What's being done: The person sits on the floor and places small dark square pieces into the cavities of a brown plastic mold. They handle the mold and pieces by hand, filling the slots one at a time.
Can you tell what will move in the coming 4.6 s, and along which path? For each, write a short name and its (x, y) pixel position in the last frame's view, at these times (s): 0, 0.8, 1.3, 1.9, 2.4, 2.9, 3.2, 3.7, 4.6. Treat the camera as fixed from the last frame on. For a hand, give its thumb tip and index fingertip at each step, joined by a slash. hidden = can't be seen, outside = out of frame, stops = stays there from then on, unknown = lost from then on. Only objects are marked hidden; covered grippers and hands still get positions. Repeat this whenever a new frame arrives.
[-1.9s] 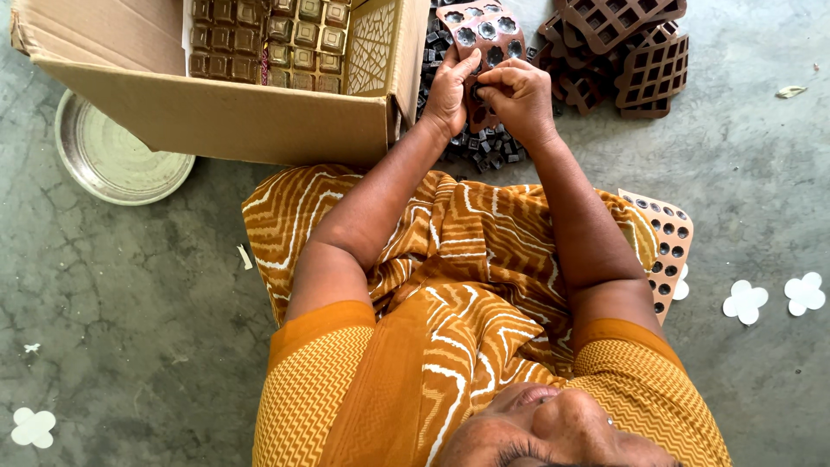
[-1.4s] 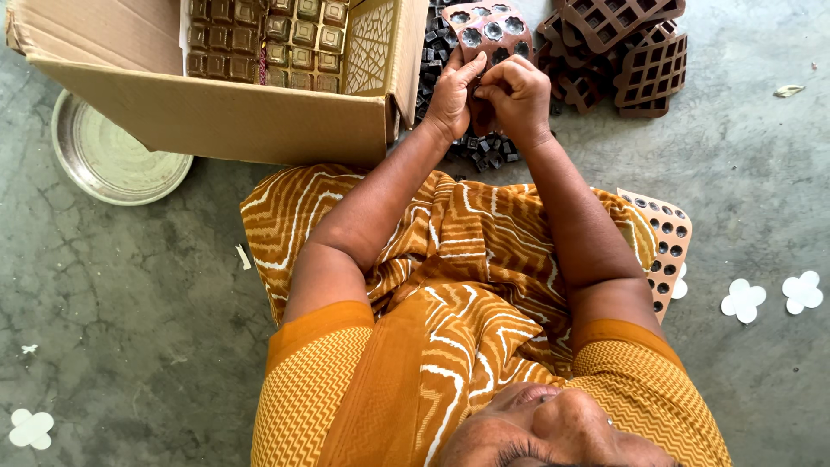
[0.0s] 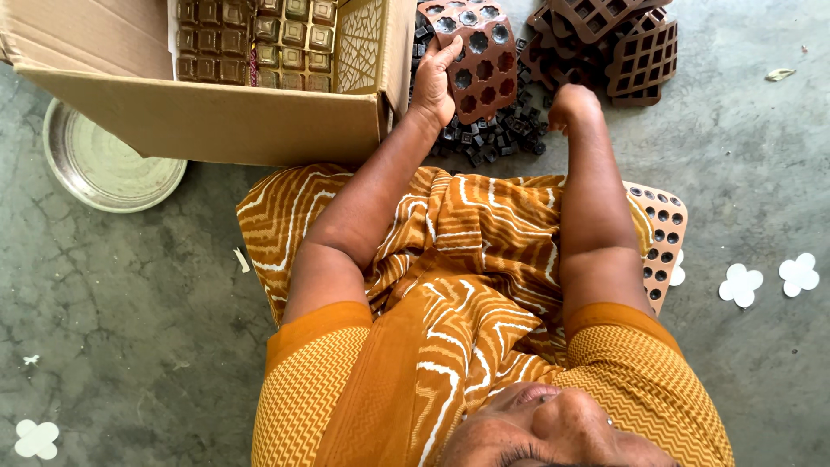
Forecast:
small dark piece: hidden hidden hidden (534, 73) (494, 73) (484, 78) (482, 79) (485, 79) (476, 70)
left hand: (456, 40)/(462, 25) (454, 39)/(459, 25) (468, 47)/(462, 32) (469, 51)/(466, 35) (460, 53)/(459, 37) (462, 55)/(460, 38) (461, 55)/(459, 36) (465, 55)/(465, 34) (473, 60)/(452, 27)
right hand: (553, 130)/(559, 127) (542, 135)/(552, 130) (532, 97)/(529, 91) (535, 68)/(528, 62) (497, 65)/(495, 60) (488, 67)/(485, 64) (481, 79)/(482, 67) (483, 73)/(495, 71) (539, 146)/(545, 141)

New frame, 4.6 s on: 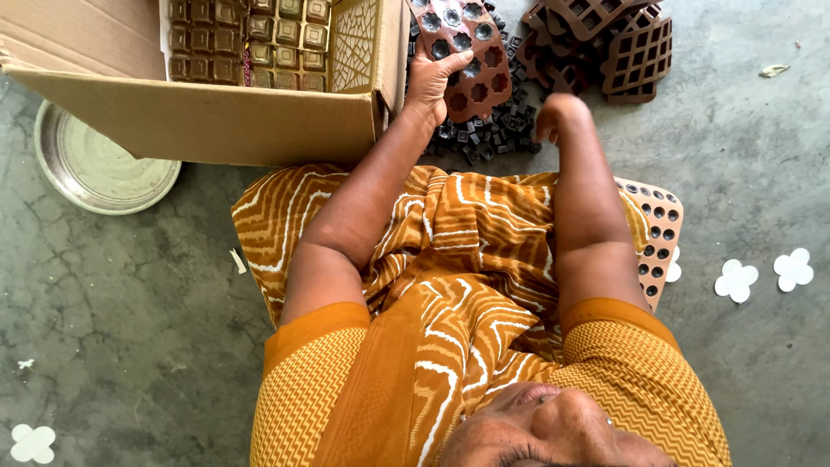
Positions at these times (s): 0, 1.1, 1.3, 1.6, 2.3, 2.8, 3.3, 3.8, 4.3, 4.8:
small dark piece: hidden hidden hidden (520, 52) (491, 54) stops
left hand: (469, 57)/(448, 24) (464, 56)/(450, 31) (461, 51)/(450, 31) (461, 55)/(452, 33) (462, 53)/(453, 31) (466, 55)/(457, 32) (467, 58)/(458, 34) (468, 60)/(459, 38) (467, 57)/(459, 34) (465, 57)/(457, 43)
right hand: (536, 143)/(542, 138) (521, 121)/(527, 119) (523, 84)/(529, 75) (520, 55)/(524, 43) (496, 57)/(495, 55) (494, 62)/(499, 41) (494, 57)/(501, 32) (493, 56)/(503, 37) (488, 68)/(494, 33) (504, 59)/(506, 33)

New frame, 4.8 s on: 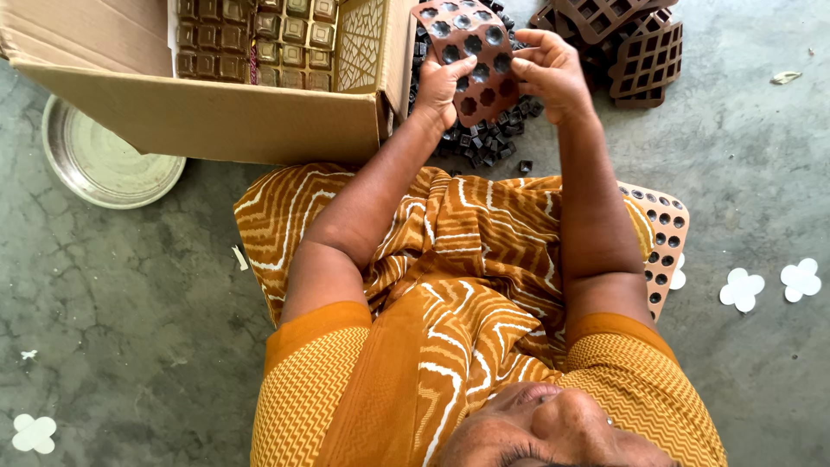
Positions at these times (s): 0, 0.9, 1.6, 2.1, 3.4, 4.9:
small dark piece: (462, 83) (457, 69) (451, 64) stops
small dark piece: (480, 73) (477, 60) (475, 54) (470, 57) stops
small dark piece: (502, 62) (498, 50) (496, 44) (489, 48) stops
left hand: (474, 59)/(467, 45) (470, 45)/(462, 26) (457, 34)/(453, 13) (454, 36)/(452, 14) (456, 41)/(454, 24) (458, 33)/(457, 22)
right hand: (514, 61)/(517, 36) (520, 177)/(503, 171) (523, 113)/(510, 100) (463, 107)/(464, 98) (512, 94)/(509, 85) (440, 180)/(411, 146)

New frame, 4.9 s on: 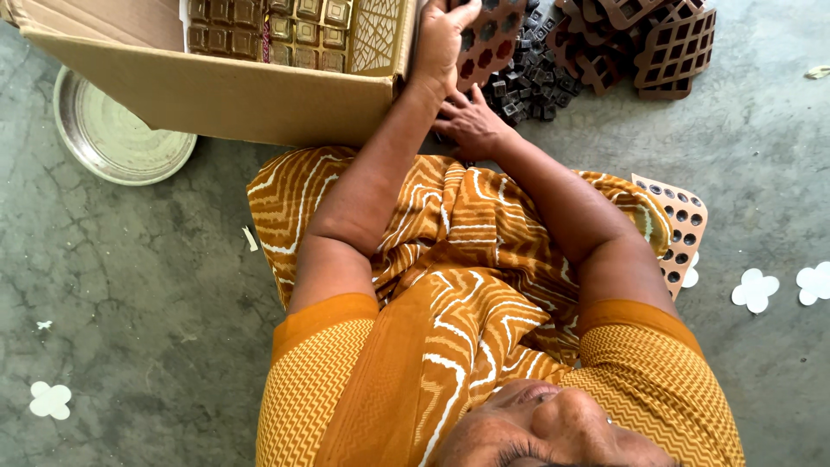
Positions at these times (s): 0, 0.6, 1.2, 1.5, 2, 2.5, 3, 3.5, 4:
brown flower-cavity mold: (488, 29) (486, 28) (488, 30) (486, 31) (486, 33) (485, 33) (487, 34) (507, 33) (497, 28)
small dark piece: (489, 31) (489, 28) (489, 30) (486, 30) (487, 32) (486, 31) (488, 33) (507, 32) (498, 27)
small dark piece: (511, 22) (511, 20) (509, 22) (506, 23) (507, 24) (506, 25) (509, 25) (535, 26) (522, 17)
left hand: (478, 1)/outside (474, 3)/outside (473, 6)/outside (473, 7)/(472, 1) (474, 9)/(470, 3) (473, 9)/(473, 4) (472, 10)/(470, 3) (487, 8)/(489, 3) (476, 8)/outside
right hand: (453, 160)/(424, 123) (497, 112)/(492, 94) (518, 74)/(508, 70) (522, 75)/(510, 69) (505, 89)/(486, 91) (530, 83)/(522, 86) (446, 126)/(446, 99) (475, 95)/(471, 75) (551, 52)/(541, 47)

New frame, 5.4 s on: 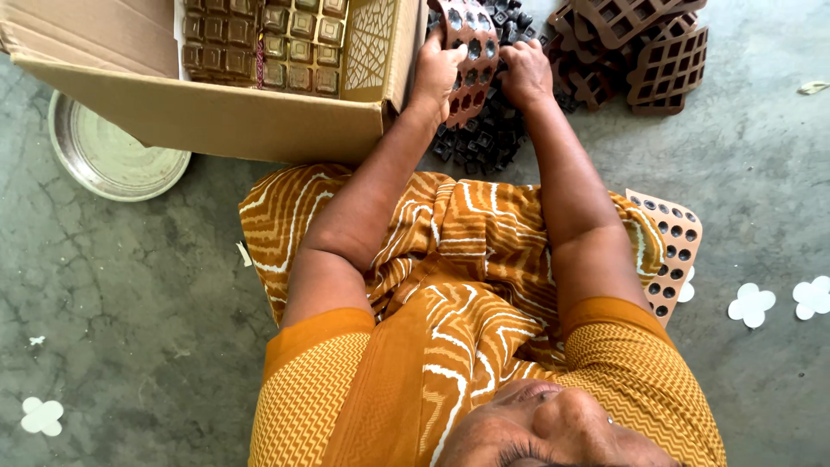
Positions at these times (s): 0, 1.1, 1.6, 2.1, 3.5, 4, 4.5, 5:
small dark piece: (472, 77) (489, 60) (488, 58) (485, 56) (484, 55) (487, 56) stops
small dark piece: (486, 74) (510, 52) (510, 50) (507, 49) (505, 46) (510, 49) stops
left hand: (463, 49)/(466, 19) (454, 30)/(465, 18) stops
right hand: (503, 77)/(502, 60) (515, 88)/(512, 69) (520, 76)/(526, 54) (513, 89)/(519, 69) (520, 77)/(519, 72) (513, 75)/(524, 62) (512, 75)/(509, 64) (508, 77)/(510, 72)

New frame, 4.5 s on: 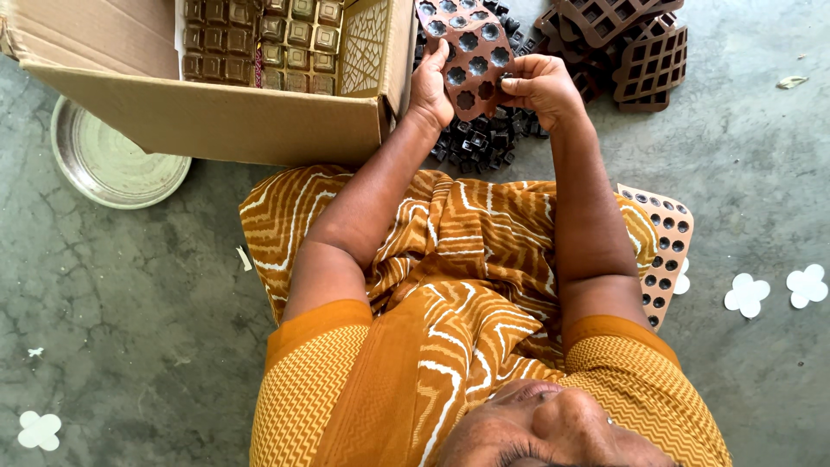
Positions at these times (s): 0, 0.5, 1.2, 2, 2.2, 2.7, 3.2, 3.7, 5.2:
small dark piece: (456, 75) (456, 78) hidden hidden (460, 63) (461, 56) stops
small dark piece: (477, 65) (479, 68) (481, 56) (485, 55) (484, 55) (485, 46) stops
small dark piece: (499, 57) (501, 60) (500, 49) (507, 50) (506, 48) (510, 39) stops
left hand: (443, 41)/(458, 31) (444, 42)/(455, 29) (469, 58)/(459, 22) (470, 51)/(458, 6) (469, 49)/(458, 5) (467, 39)/(466, 17) (464, 37)/(465, 18) stops
right hand: (502, 79)/(499, 69) (498, 81)/(500, 77) (537, 68)/(538, 60) (547, 74)/(552, 66) (531, 79)/(531, 68) (515, 93)/(514, 80) (471, 118)/(465, 83) (491, 108)/(489, 98) (507, 105)/(512, 86)

